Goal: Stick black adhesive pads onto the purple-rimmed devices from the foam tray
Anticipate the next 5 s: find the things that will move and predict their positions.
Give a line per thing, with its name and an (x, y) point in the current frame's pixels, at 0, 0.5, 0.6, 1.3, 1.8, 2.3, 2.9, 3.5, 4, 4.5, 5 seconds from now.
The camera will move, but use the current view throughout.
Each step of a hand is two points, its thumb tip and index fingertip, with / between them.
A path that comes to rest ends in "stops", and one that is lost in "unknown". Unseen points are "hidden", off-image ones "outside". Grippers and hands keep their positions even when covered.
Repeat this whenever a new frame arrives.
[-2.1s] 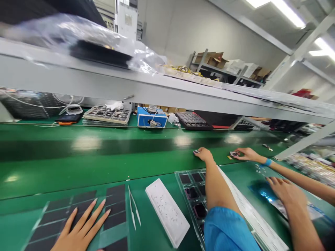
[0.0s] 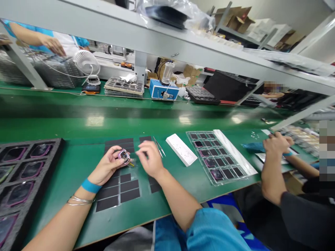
purple-rimmed device: (125, 155) (123, 157) (124, 158) (124, 156) (119, 153) (126, 163) (117, 157) (119, 155) (116, 155) stops
left hand: (124, 159)/(121, 149) (123, 160)/(122, 150) (123, 162)/(122, 151) (126, 163)/(121, 151) (118, 156)/(116, 147) (125, 163)/(129, 155) (120, 152)/(118, 151) (117, 150)/(117, 149) stops
right hand: (139, 150)/(139, 153) (163, 137)/(162, 137) (139, 150)/(139, 149) (130, 159)/(127, 160) (129, 162)/(130, 158) (132, 155)/(129, 154) (126, 150)/(123, 149) (129, 154)/(127, 155) (128, 151)/(128, 153) (129, 153)/(127, 155) (130, 154)/(132, 156)

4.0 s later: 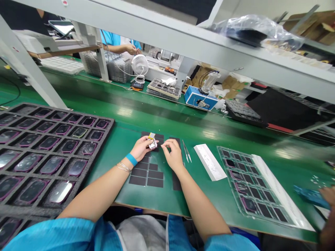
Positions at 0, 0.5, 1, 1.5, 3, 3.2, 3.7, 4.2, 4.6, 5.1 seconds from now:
purple-rimmed device: (152, 144) (153, 144) (153, 145) (157, 152) (157, 153) (156, 153) (158, 149) (160, 153) stops
left hand: (154, 140)/(153, 138) (155, 140)/(154, 138) (156, 141)/(154, 139) (163, 150)/(159, 149) (163, 154)/(160, 149) (160, 152)/(160, 148) (162, 152)/(162, 145) (164, 155)/(167, 150) (165, 155)/(165, 154) (164, 155)/(165, 154)
right hand: (163, 145)/(161, 146) (159, 147)/(158, 148) (166, 147)/(166, 150) (158, 153)/(162, 151) (162, 148)/(160, 147) (160, 150)/(157, 150) (159, 153)/(160, 144) (157, 158)/(157, 143) (156, 158)/(154, 145) (156, 159)/(154, 145)

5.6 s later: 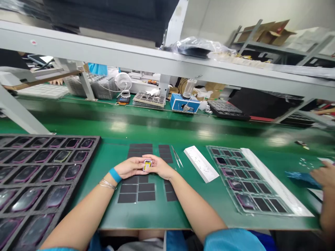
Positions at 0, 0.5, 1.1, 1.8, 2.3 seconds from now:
purple-rimmed device: (148, 165) (140, 155) (119, 167) outside hidden
left hand: (147, 166)/(152, 163) (144, 158)/(137, 144) (126, 170)/(117, 161) (5, 142)/outside unknown
right hand: (145, 173)/(143, 157) (149, 168)/(145, 153) (150, 163)/(146, 153) (149, 159)/(146, 153) (145, 157)/(143, 156)

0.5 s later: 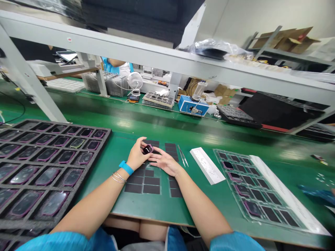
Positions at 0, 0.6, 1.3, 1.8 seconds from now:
purple-rimmed device: (148, 149) (131, 155) (21, 122) hidden
left hand: (151, 153)/(146, 139) (136, 159)/(129, 149) (32, 124)/(22, 122) unknown
right hand: (157, 162)/(153, 148) (158, 157)/(153, 148) (157, 153)/(153, 148) (153, 152)/(150, 151)

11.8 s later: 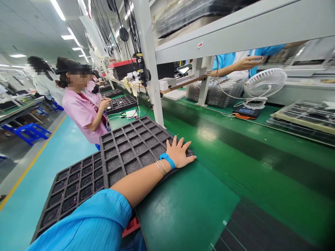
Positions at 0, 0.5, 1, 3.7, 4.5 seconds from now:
empty foam tray: (136, 150) (131, 152) (137, 158) stops
clear sheet of black adhesive pads: (264, 238) (264, 238) (264, 238) outside outside
left hand: (197, 157)/(191, 141) (196, 156)/(190, 142) (267, 211)/(252, 165) (265, 249)/(268, 218) outside/(266, 232)

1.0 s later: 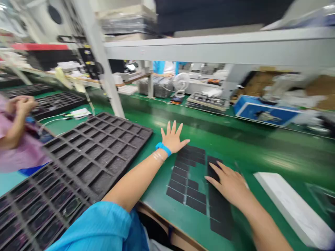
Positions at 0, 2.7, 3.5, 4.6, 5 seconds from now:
clear sheet of black adhesive pads: (197, 180) (213, 159) (205, 171) (204, 188) (206, 187)
left hand: (189, 143)/(182, 126) (193, 161)/(192, 149) (190, 166)/(192, 155) (200, 175)/(201, 156) unknown
right hand: (208, 179)/(211, 167) (231, 166)/(240, 155) (225, 170)/(218, 168) (211, 181)/(208, 162) (212, 177)/(209, 161)

